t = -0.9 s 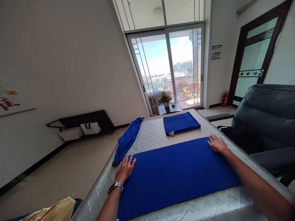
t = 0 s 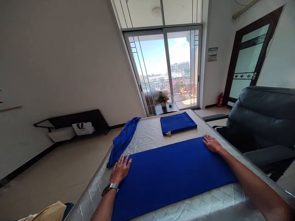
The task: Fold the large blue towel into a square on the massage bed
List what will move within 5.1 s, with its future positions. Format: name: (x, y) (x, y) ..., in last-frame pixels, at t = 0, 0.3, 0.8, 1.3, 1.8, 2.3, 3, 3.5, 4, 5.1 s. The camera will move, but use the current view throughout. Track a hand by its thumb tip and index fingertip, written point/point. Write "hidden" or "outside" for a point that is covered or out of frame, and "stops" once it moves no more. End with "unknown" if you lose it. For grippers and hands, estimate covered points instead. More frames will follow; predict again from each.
large blue towel: (170, 174) (170, 174) (169, 171) (179, 174) (167, 179) (149, 188) (151, 186) (122, 167) (155, 191) (168, 177)
right hand: (202, 141)/(202, 136) (203, 140)/(203, 136) (208, 136)/(208, 137) (215, 134)/(215, 134) (181, 131)/(179, 132) (130, 159)/(127, 161) (130, 150)/(129, 150) (161, 114)/(162, 113) (193, 116)/(192, 113) (153, 159)/(149, 157)

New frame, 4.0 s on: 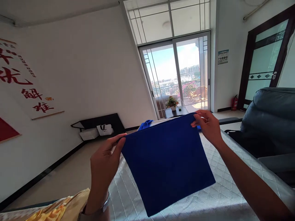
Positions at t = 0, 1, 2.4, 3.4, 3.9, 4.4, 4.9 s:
large blue towel: (167, 161) (178, 169) (176, 167) (177, 156) (179, 164) (178, 167) (178, 167)
left hand: (125, 138)/(124, 134) (155, 186)/(157, 186) (138, 170)/(141, 162) (154, 173)/(155, 176) (151, 187)/(154, 188) (151, 191)/(153, 193) (180, 176)/(179, 167)
right hand: (195, 115)/(196, 113) (164, 153)/(161, 152) (218, 155)/(212, 149) (208, 166)/(206, 167) (214, 183)/(209, 184) (199, 172)/(197, 168) (194, 174)/(197, 162)

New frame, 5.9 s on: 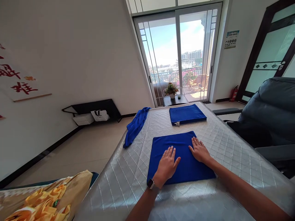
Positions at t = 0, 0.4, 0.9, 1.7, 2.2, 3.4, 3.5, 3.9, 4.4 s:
left hand: (179, 160)/(175, 150) (173, 156)/(167, 147) (165, 154)/(159, 146) (158, 143)/(155, 138) (186, 140)/(183, 135) (162, 141)/(157, 137) (162, 141)/(157, 137) (162, 141)/(157, 137) (166, 138)/(162, 134)
right hand: (190, 147)/(192, 139) (190, 147)/(192, 139) (187, 138)/(189, 132) stops

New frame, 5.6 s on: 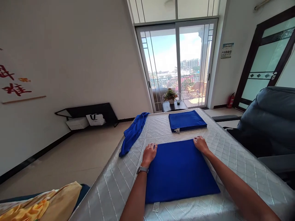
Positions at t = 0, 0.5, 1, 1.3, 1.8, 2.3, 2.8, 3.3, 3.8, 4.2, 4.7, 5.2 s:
left hand: (156, 145)/(155, 144) (152, 146)/(152, 145) (154, 143)/(154, 142) (153, 144)/(153, 142) (152, 144)/(154, 142) (161, 148)/(159, 143) (182, 144)/(179, 139) (169, 148)/(165, 143) (163, 149)/(157, 144) (163, 148)/(157, 143) (197, 150)/(192, 143) (160, 156)/(154, 149)
right hand: (193, 139)/(194, 138) (194, 138)/(193, 138) (194, 138)/(193, 137) (193, 138)/(193, 137) (193, 138)/(192, 136) (188, 144)/(189, 138) (189, 144)/(190, 138) (189, 144)/(189, 138) (189, 144)/(190, 138) (189, 148)/(191, 141) (191, 150)/(191, 142) (190, 148)/(191, 141)

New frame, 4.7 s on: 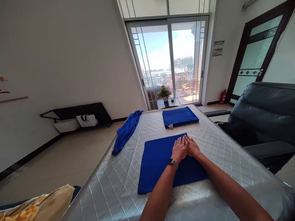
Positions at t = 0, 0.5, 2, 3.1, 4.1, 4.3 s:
left hand: (188, 143)/(184, 138) (153, 152)/(148, 146) (163, 167)/(156, 157) (168, 169)/(161, 158) (157, 183)/(150, 168) (161, 175)/(154, 162)
right hand: (183, 145)/(183, 137) (182, 142)/(184, 136) (186, 160)/(187, 150) (187, 166)/(190, 154) (186, 161)/(187, 151) (184, 154)/(185, 145)

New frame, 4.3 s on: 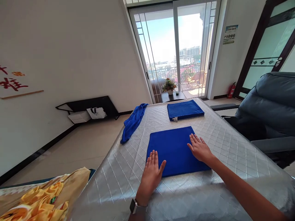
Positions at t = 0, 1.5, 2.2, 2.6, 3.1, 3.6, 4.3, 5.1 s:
left hand: (165, 163)/(159, 150) (157, 145)/(151, 140) (181, 132)/(177, 129) unknown
right hand: (188, 145)/(190, 136) (185, 132)/(187, 127) (186, 132)/(187, 127) (186, 132)/(188, 127) (184, 131)/(186, 126) (184, 131)/(186, 126) (185, 131)/(186, 126) (186, 134)/(187, 128)

